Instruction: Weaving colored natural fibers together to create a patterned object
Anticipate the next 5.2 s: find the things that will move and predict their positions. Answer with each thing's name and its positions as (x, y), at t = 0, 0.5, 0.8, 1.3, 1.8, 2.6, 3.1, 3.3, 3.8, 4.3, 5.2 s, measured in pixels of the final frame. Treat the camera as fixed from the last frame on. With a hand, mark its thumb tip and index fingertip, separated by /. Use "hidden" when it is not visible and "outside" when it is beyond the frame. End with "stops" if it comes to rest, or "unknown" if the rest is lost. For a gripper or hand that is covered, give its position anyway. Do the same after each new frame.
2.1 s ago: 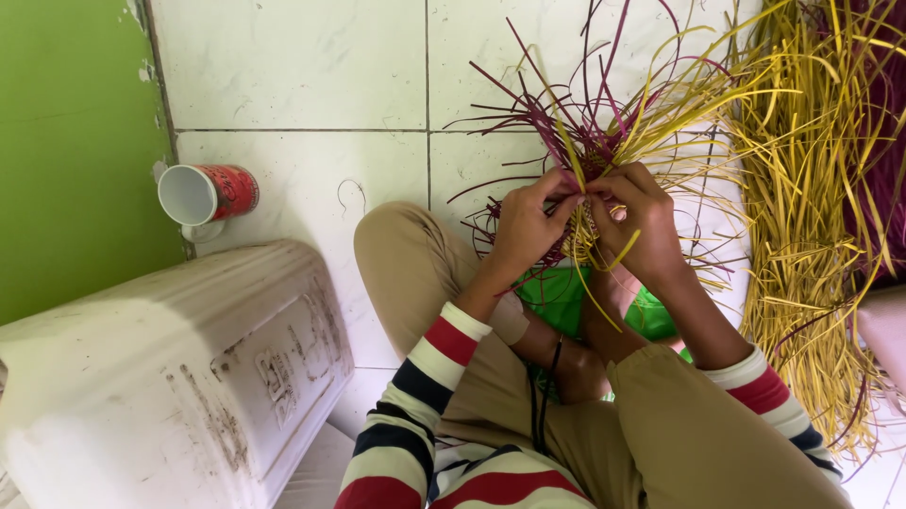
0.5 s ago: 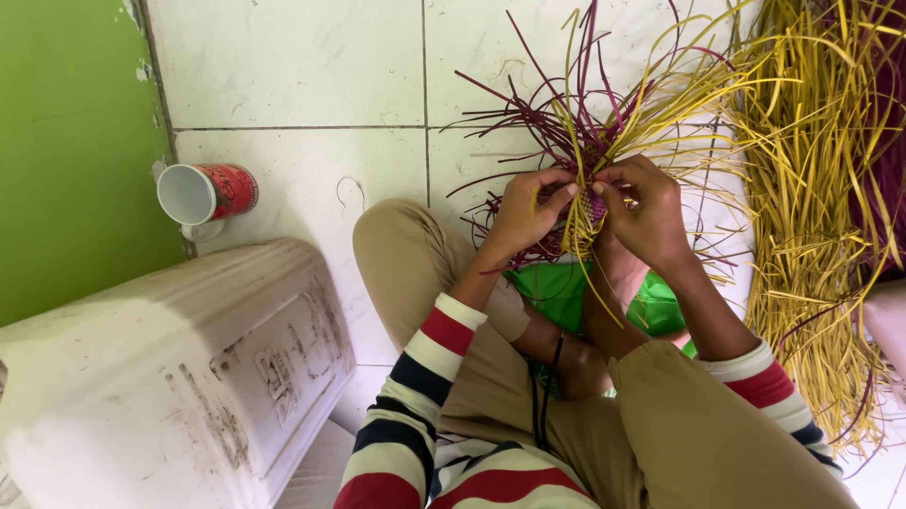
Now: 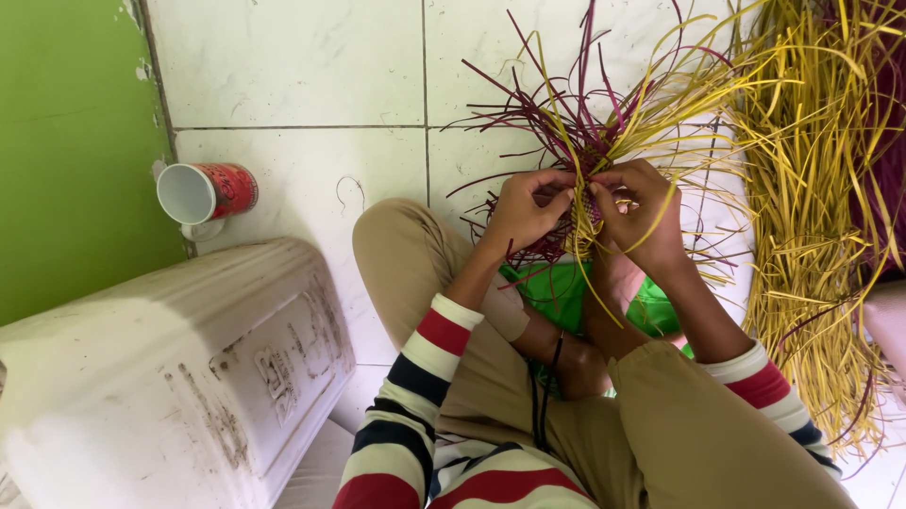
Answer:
left hand: (575, 191)/(580, 182) (574, 188)/(581, 179) (573, 187)/(579, 177) (571, 187)/(579, 178) (575, 187)/(580, 174) (576, 184)/(582, 180) (584, 188)/(584, 182) (575, 173)/(578, 177) (578, 190)/(576, 177) (585, 192)/(585, 180) (587, 190)/(582, 177)
right hand: (593, 184)/(595, 177) (597, 182)/(594, 179) (587, 187)/(582, 172) (587, 200)/(590, 198) (594, 193)/(592, 183) (589, 200)/(587, 184) (592, 168)/(598, 162) (597, 186)/(601, 177) (604, 214)/(607, 203) (616, 204)/(610, 195) (608, 183)/(596, 180)

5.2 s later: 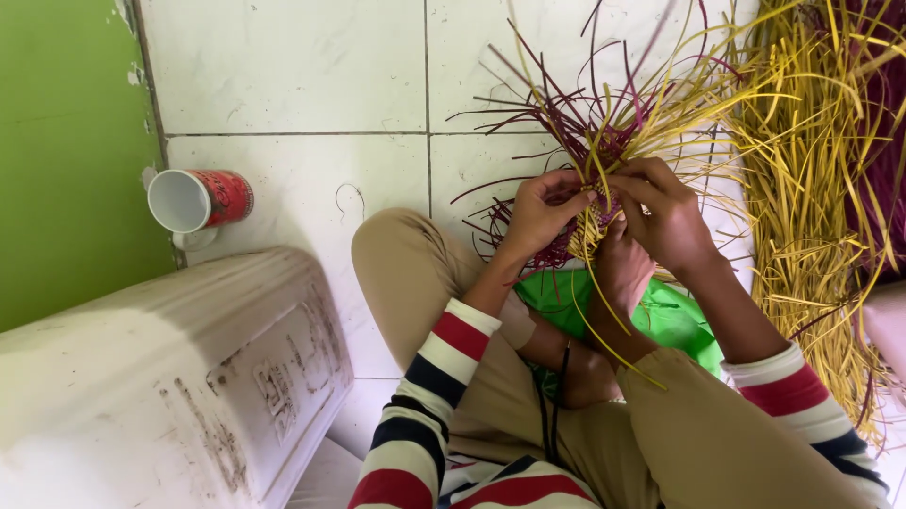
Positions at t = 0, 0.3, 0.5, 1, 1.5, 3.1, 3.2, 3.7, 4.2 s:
right hand: (619, 186)/(608, 183) (624, 177)/(609, 178) (616, 165)/(614, 165) (618, 236)/(628, 219) (722, 183)/(709, 189) (613, 217)/(609, 208) (605, 202)/(602, 194) (597, 189)/(600, 180) (617, 204)/(604, 207)

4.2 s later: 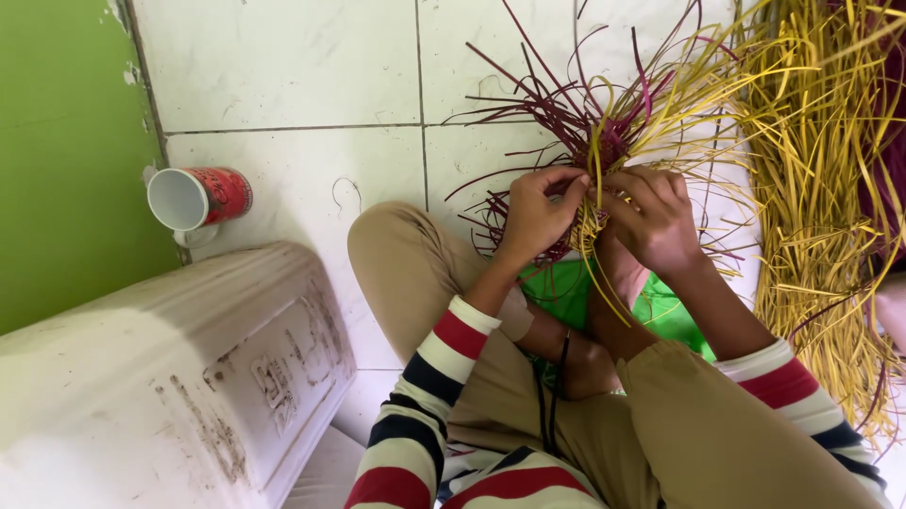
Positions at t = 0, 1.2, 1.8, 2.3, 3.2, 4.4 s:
right hand: (610, 195)/(597, 197) (588, 215)/(594, 217) (605, 199)/(602, 188) (605, 181)/(600, 172) (590, 207)/(601, 210) (610, 175)/(603, 167)

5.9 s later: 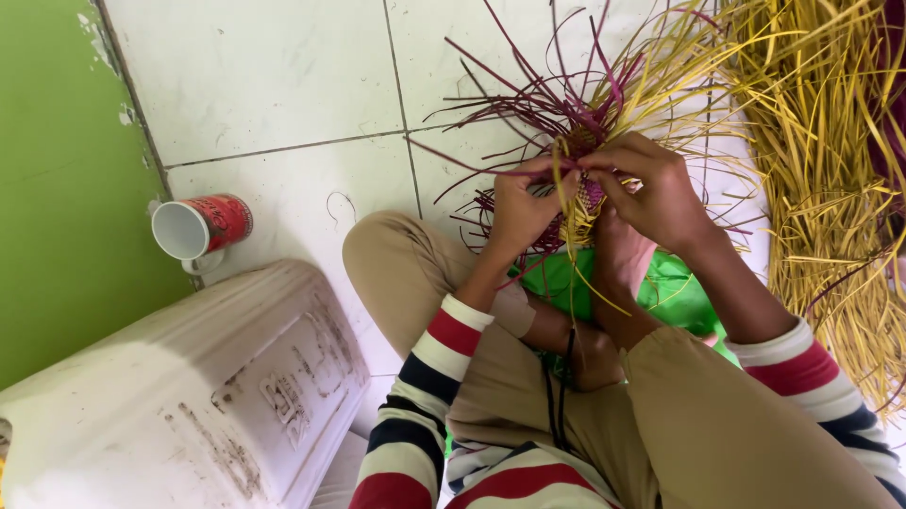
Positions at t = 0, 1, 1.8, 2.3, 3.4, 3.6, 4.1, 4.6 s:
right hand: (592, 171)/(583, 162) (586, 157)/(589, 150) (594, 206)/(594, 196) (611, 187)/(609, 168) (597, 187)/(603, 169) stops

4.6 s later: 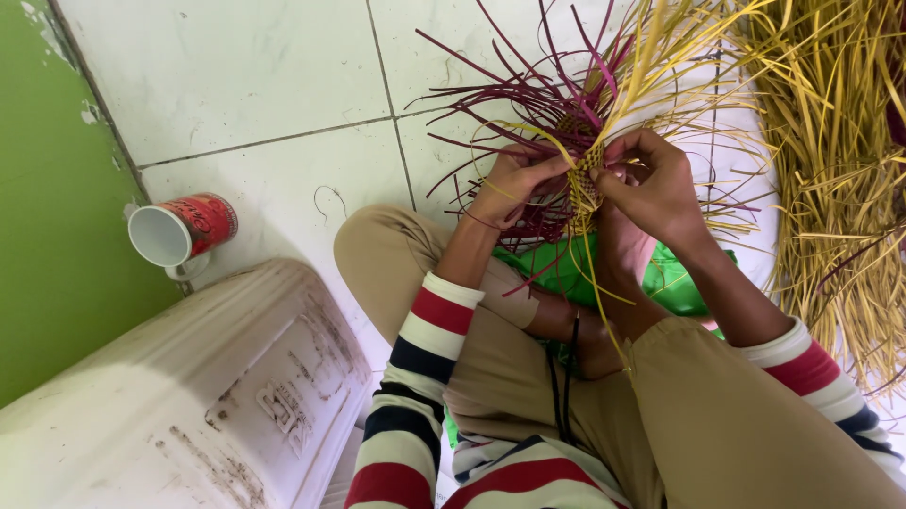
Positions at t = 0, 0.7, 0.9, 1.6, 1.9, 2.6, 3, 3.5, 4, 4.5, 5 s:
yellow and purple woven fiber piece: (583, 171) (583, 169) (584, 167) (588, 165) (584, 168) (596, 165) (587, 166) (588, 166) (573, 121) (589, 160) (590, 148)
left hand: (583, 155)/(581, 152) (582, 162)/(577, 158) (587, 163)/(577, 161) (567, 146)/(564, 143) (443, 172)/(409, 144) (587, 166)/(576, 149) (565, 161)/(562, 147) (617, 136)/(570, 166) (538, 156)/(548, 137) (548, 199)/(559, 183) (535, 182)/(563, 168)
right hand: (597, 175)/(607, 157) (590, 173)/(611, 154) (590, 173)/(606, 148) (573, 229)/(579, 215) (567, 226)/(569, 212) (616, 141)/(609, 115) (603, 156)/(610, 126) (552, 219)/(605, 201) (624, 184)/(631, 159) (720, 243)/(712, 213) (565, 242)/(562, 233)

